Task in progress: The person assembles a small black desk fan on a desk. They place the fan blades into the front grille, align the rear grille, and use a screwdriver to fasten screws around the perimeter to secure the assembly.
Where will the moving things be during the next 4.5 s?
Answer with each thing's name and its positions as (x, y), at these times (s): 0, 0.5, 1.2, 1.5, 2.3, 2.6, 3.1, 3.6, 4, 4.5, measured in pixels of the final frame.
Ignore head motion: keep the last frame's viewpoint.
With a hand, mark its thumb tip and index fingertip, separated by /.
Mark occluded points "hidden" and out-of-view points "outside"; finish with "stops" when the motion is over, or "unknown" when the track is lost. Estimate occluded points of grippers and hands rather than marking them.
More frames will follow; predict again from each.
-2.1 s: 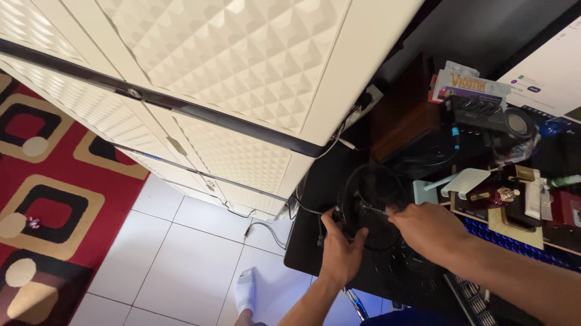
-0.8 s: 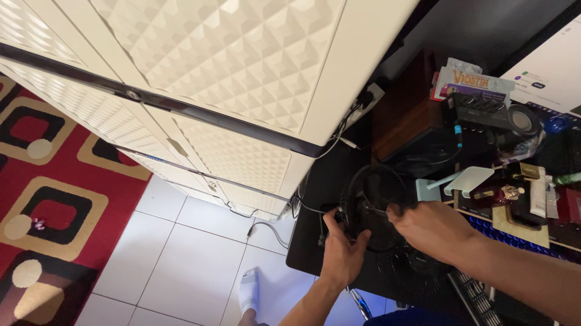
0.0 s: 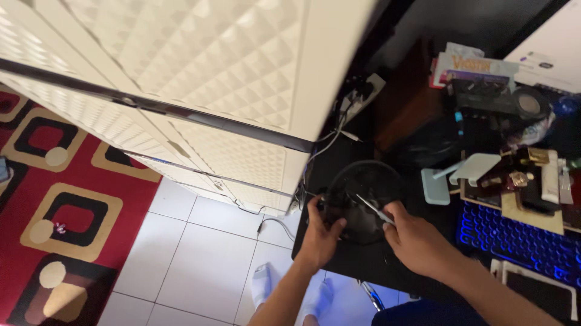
black fan housing with blades: (365, 202) (358, 201) (369, 200) (365, 199) (372, 203) (371, 199) (364, 199) (368, 199) (379, 200) (376, 201)
silver screwdriver: (379, 213) (382, 205) (397, 203) (400, 203) (399, 196) (375, 178) (409, 183) (413, 185) (424, 194) (370, 288)
left hand: (344, 221)/(326, 195) (335, 210)/(320, 194) (360, 211)/(361, 195) (384, 254)/(386, 220) (353, 205)/(352, 189) (350, 187)/(348, 172) (324, 189)/(324, 180) (330, 186)/(330, 175) (343, 194)/(344, 185) (369, 255)/(377, 249)
right hand: (384, 226)/(389, 216) (383, 215)/(391, 207) (388, 214)/(394, 212) (389, 213)/(397, 213) (390, 203)/(393, 199) (371, 185)/(378, 180) (402, 187)/(408, 184) (405, 190)/(408, 193) (413, 200)/(416, 203) (362, 291)/(358, 273)

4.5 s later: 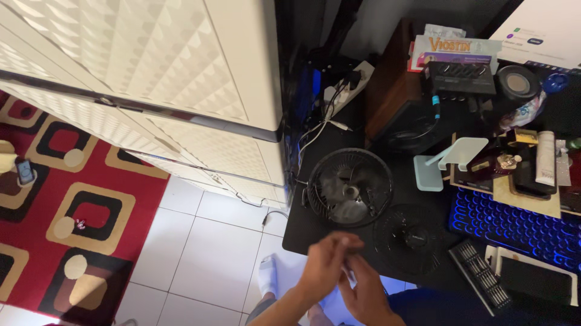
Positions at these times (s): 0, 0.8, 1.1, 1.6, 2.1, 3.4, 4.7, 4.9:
round black fan grille: (409, 239) (409, 239) (409, 239) (409, 239) (409, 239) (412, 238) (357, 203) (353, 201)
silver screwdriver: (348, 273) (298, 248) (300, 235) (330, 231) (345, 206) hidden hidden hidden
left hand: (343, 240)/(353, 234) (309, 192)/(312, 200) (313, 193)/(316, 186) (332, 188)/(339, 179) (342, 180)/(347, 178) (400, 245)/(383, 232) (331, 211)/(307, 190) (326, 211)/(303, 190)
right hand: (343, 276)/(341, 259) (294, 281)/(295, 280) (359, 229)/(363, 223) (357, 215)/(362, 203) (373, 217)/(371, 212) (429, 233)/(451, 227) (372, 214)/(404, 191) (367, 212)/(400, 188)

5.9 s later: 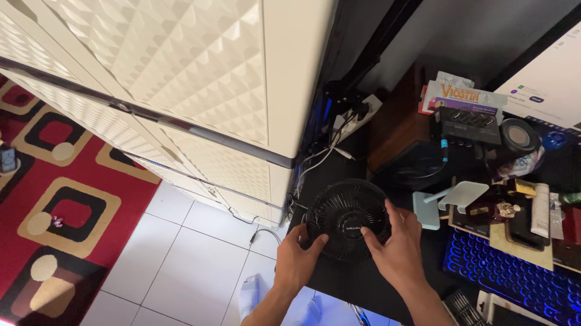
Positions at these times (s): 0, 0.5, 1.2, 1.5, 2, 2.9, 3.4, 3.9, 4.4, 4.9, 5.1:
silver screwdriver: hidden hidden hidden hidden hidden (433, 263) (428, 253) (417, 255) stops
tiny silver screw: hidden hidden hidden hidden hidden hidden hidden (401, 261) (401, 260) (371, 202) (339, 189)
left hand: (325, 238)/(308, 227) (328, 237)/(308, 214) (333, 235)/(306, 213) (335, 235)/(307, 214) (336, 232)/(311, 215) (338, 232)/(312, 217) (337, 232)/(307, 204) (336, 232)/(307, 204) (335, 231)/(306, 203) (334, 232)/(307, 192) (333, 233)/(307, 190)
right hand: (363, 232)/(390, 201) (364, 230)/(389, 200) (366, 228)/(390, 200) (364, 227)/(389, 199) (322, 292)/(325, 272) (429, 277)/(432, 279) (420, 264)/(427, 260) (402, 266)/(406, 263) (403, 264)/(406, 262) (379, 211)/(381, 205) (341, 187)/(343, 184)

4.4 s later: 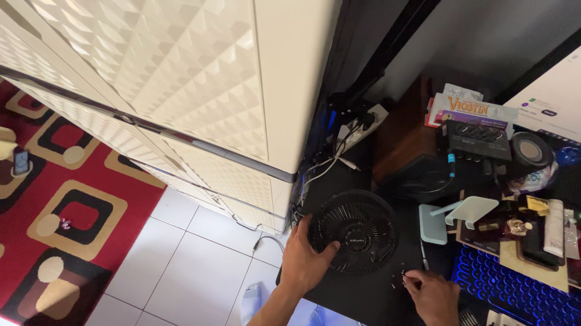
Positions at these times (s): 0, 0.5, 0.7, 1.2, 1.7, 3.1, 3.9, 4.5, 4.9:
tiny silver screw: (404, 274) (374, 217) (340, 202) (335, 198) (335, 196) hidden hidden (337, 200) (341, 205)
left hand: (336, 245)/(307, 215) (335, 246)/(309, 204) (334, 247)/(308, 201) (335, 247)/(310, 202) (334, 247)/(308, 203) (333, 244)/(310, 200) (335, 246)/(309, 201) (338, 248)/(309, 210) (341, 256)/(315, 215)
right hand: (406, 279)/(409, 277) (382, 226)/(384, 220) (343, 201)/(345, 197) (337, 196)/(339, 193) (337, 192)/(339, 192) (332, 193)/(339, 192) (333, 194)/(339, 195) (337, 198)/(341, 196) (340, 203)/(345, 196)

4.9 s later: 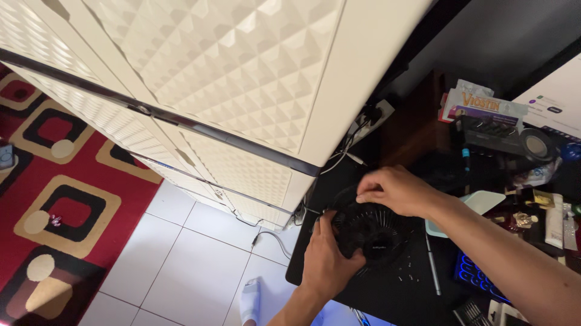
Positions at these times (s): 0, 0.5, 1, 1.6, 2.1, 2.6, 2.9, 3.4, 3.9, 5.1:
round black fan grille: (370, 240) (367, 235) (367, 234) (365, 231) (365, 237) (367, 232) stops
left hand: (359, 252)/(331, 212) (341, 200)/(340, 194) (346, 199)/(345, 198) (343, 194)/(345, 192) (348, 196)/(349, 192) (345, 194)/(345, 191) stops
right hand: (356, 200)/(360, 192) (351, 194)/(353, 190) (355, 194)/(353, 191) (389, 177)/(387, 171) (375, 259)/(400, 241) (389, 242)/(407, 232) (388, 239)/(408, 230) (386, 243)/(408, 233) (392, 233)/(413, 221) (392, 231)/(410, 219)

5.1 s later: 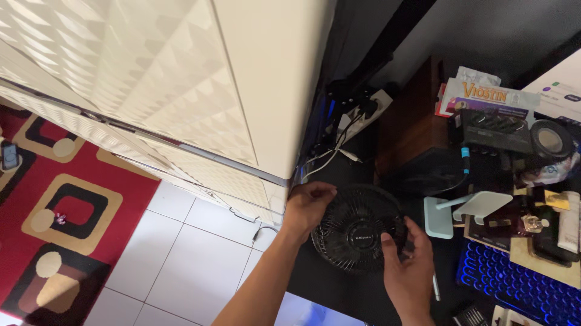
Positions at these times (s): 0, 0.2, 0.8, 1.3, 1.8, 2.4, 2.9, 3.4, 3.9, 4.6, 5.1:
round black fan grille: (359, 233) (359, 232) (359, 234) (362, 234) (362, 233) (362, 232) (363, 235) (356, 248) (347, 249) stops
tiny silver screw: hidden hidden (399, 273) (399, 273) (397, 273) (377, 183) (345, 180) (335, 201) stops
left hand: (334, 192)/(335, 191) (334, 191)/(335, 189) (333, 193)/(333, 191) (336, 194)/(338, 191) (334, 194)/(336, 192) (337, 191)/(336, 192) (336, 194)/(334, 194) (331, 208)/(330, 208) (329, 209)/(328, 207) (331, 207)/(331, 200) (331, 209)/(331, 206)
right hand: (385, 237)/(406, 222) (385, 234)/(405, 218) (449, 260)/(449, 252) (410, 282)/(412, 275) (400, 276)/(401, 271) (391, 190)/(387, 186) (348, 181)/(345, 180) (341, 201)/(339, 199) (338, 205)/(336, 204) (343, 205)/(337, 204) (344, 208)/(338, 203)

